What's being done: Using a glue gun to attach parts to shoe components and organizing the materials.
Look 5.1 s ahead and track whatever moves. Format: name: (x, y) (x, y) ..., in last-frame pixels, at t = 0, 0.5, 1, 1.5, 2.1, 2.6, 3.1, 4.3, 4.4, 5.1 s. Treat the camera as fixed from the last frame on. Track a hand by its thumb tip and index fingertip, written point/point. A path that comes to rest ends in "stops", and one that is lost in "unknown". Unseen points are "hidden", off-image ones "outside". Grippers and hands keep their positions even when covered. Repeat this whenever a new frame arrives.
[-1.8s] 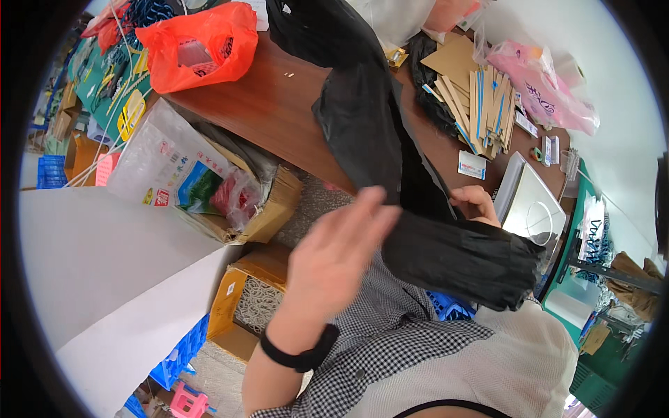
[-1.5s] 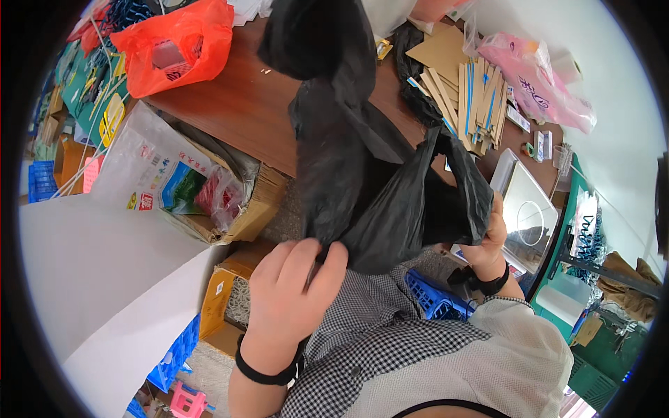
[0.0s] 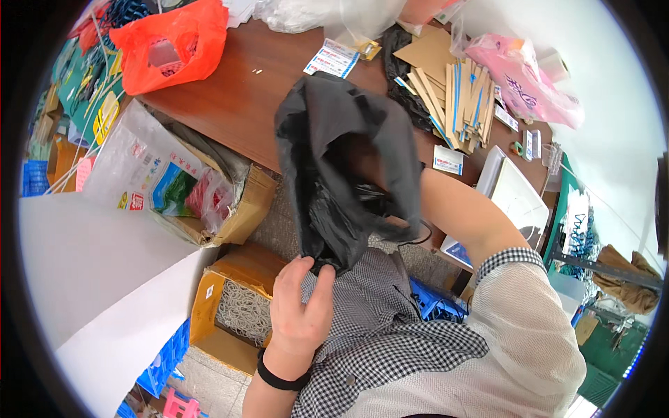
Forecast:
black plastic bag: (345, 167) (355, 161) (355, 155) (362, 137) (367, 130) (367, 124) (372, 120) (366, 137) stops
bunch of translucent glue sticks: hidden hidden (422, 157) (412, 123) (400, 84) (414, 74) hidden (205, 384) (214, 394) outside
left hand: (320, 281)/(330, 271) (326, 275)/(339, 262) (337, 280)/(364, 263) (353, 268)/(392, 247) (349, 265)/(370, 244) (359, 263)/(380, 241) (383, 266)/(391, 228) (228, 402)/(234, 392) (232, 412)/(241, 403) outside
right hand: (358, 174)/(352, 167) (364, 135)/(358, 122) (397, 132)/(382, 125) (415, 130)/(394, 100) (407, 116)/(402, 76) (432, 107)/(415, 66) unknown

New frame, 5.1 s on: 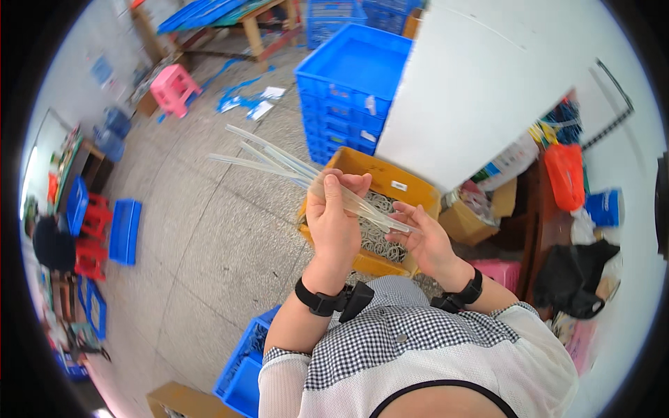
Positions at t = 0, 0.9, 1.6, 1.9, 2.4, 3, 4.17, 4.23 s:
bunch of translucent glue sticks: (310, 180) (151, 278) (143, 372) (166, 398) outside outside outside outside
left hand: (331, 179)/(343, 176) (158, 271)/(162, 264) (137, 359)/(138, 357) (162, 396)/(163, 394) outside outside outside outside
right hand: (421, 207)/(395, 207) (181, 266)/(194, 266) (123, 237)/(129, 239) (102, 274)/(106, 274) (107, 335)/(110, 331) outside/(130, 416) outside outside

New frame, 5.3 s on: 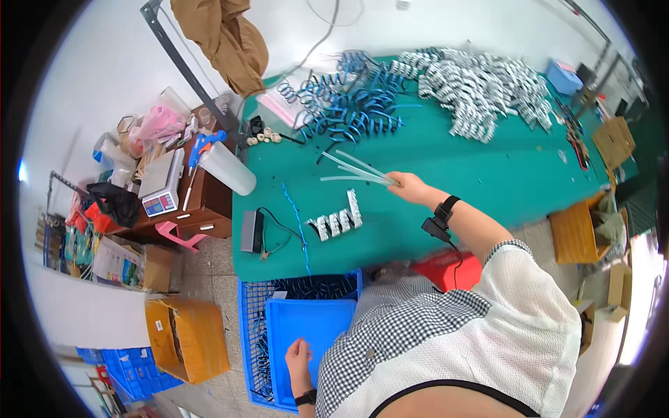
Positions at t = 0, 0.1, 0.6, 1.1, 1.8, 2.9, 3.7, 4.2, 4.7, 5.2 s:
bunch of translucent glue sticks: (368, 175) (356, 171) (333, 171) hidden hidden (366, 161) stops
blue glue gun: (204, 144) (204, 144) (204, 144) (197, 154) (284, 143) (395, 177) (379, 183) (378, 175) stops
left hand: (305, 341)/(304, 339) (309, 339)/(309, 337) (317, 331)/(316, 330) (363, 366)/(363, 367) (346, 356)/(345, 354) (386, 205)/(369, 192) (364, 217)/(352, 203) (358, 223)/(338, 206) (350, 235)/(333, 222) (345, 227)/(328, 218)
right hand: (391, 189)/(386, 178) (381, 177)/(376, 172) (326, 166)/(321, 161) (218, 153)/(213, 144) (309, 165)/(297, 156) (402, 203)/(383, 178) (385, 201)/(372, 189) (386, 194)/(372, 190) (388, 178)/(378, 177) (388, 178)/(376, 177)

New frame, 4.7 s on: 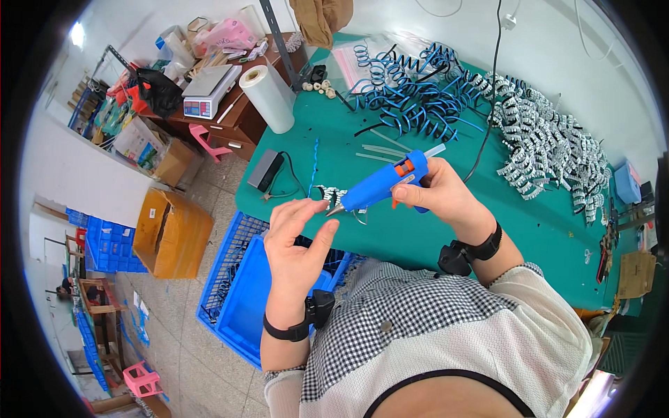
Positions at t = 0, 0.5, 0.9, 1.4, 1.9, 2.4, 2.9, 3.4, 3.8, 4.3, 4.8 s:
blue glue gun: (385, 183) (385, 182) (386, 172) (371, 183) (365, 172) (326, 159) (281, 174) (286, 166) (289, 162) (295, 151) (296, 153)
left hand: (335, 225)/(324, 205) (333, 215)/(322, 199) (335, 206)/(331, 193) (323, 208)/(322, 203) (321, 200)/(318, 194) (323, 183)/(313, 163) (271, 186)/(261, 176) (277, 180)/(265, 171) (280, 177)/(268, 168) (284, 168)/(274, 156) (285, 170)/(274, 158)
right hand: (397, 191)/(391, 184) (398, 191)/(390, 183) (399, 183)/(389, 173) (381, 195)/(374, 186) (375, 184)/(367, 174) (352, 180)/(352, 158) unknown

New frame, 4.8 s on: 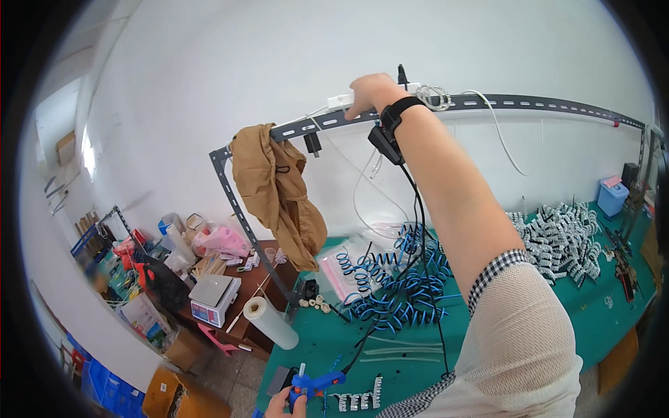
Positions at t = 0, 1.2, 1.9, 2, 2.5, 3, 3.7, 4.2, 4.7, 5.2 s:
blue glue gun: (306, 386) (320, 383) (310, 393) (315, 396) (359, 407) (400, 382) (389, 377) (383, 394) (387, 391) (426, 387)
left hand: (301, 399)/(289, 390) (314, 397)/(302, 387) (306, 406)/(294, 396) (310, 408)/(298, 398) outside/(311, 417) unknown
right hand: (352, 117)/(365, 104) (350, 119)/(359, 93) (333, 248)/(324, 221) (343, 345)/(328, 323) (374, 415)/(358, 404) (408, 397)/(409, 389) (396, 386)/(393, 374) (392, 400)/(384, 389) (397, 400)/(389, 384) (435, 400)/(423, 379)

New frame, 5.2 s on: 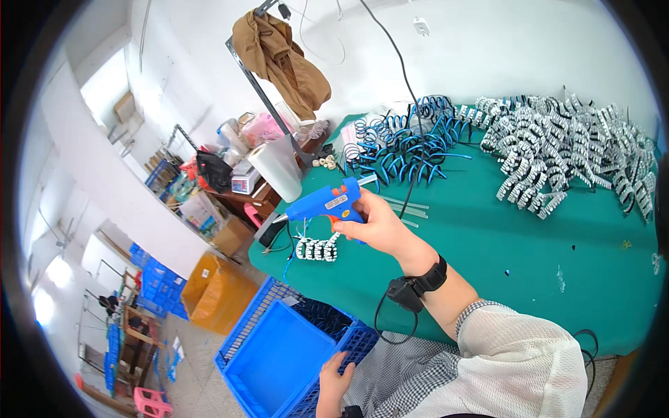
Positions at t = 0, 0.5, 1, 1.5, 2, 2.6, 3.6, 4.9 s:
blue glue gun: (328, 202) (324, 282) (362, 250) (358, 247) (349, 258) (354, 259) (351, 260) (329, 287)
left hand: (355, 366)/(347, 354) (315, 384)/(308, 375) (345, 372)/(343, 362) (349, 358)/(346, 350) (297, 324)/(291, 317) (313, 295)/(308, 292) (315, 294)/(312, 290) (353, 305)/(362, 289)
right hand: (337, 228)/(333, 194) (348, 313)/(326, 272) (378, 284)/(363, 246) (375, 275)/(360, 241) (368, 279)/(352, 248) (372, 277)/(356, 249) (368, 279)/(356, 253) (353, 297)/(330, 270)

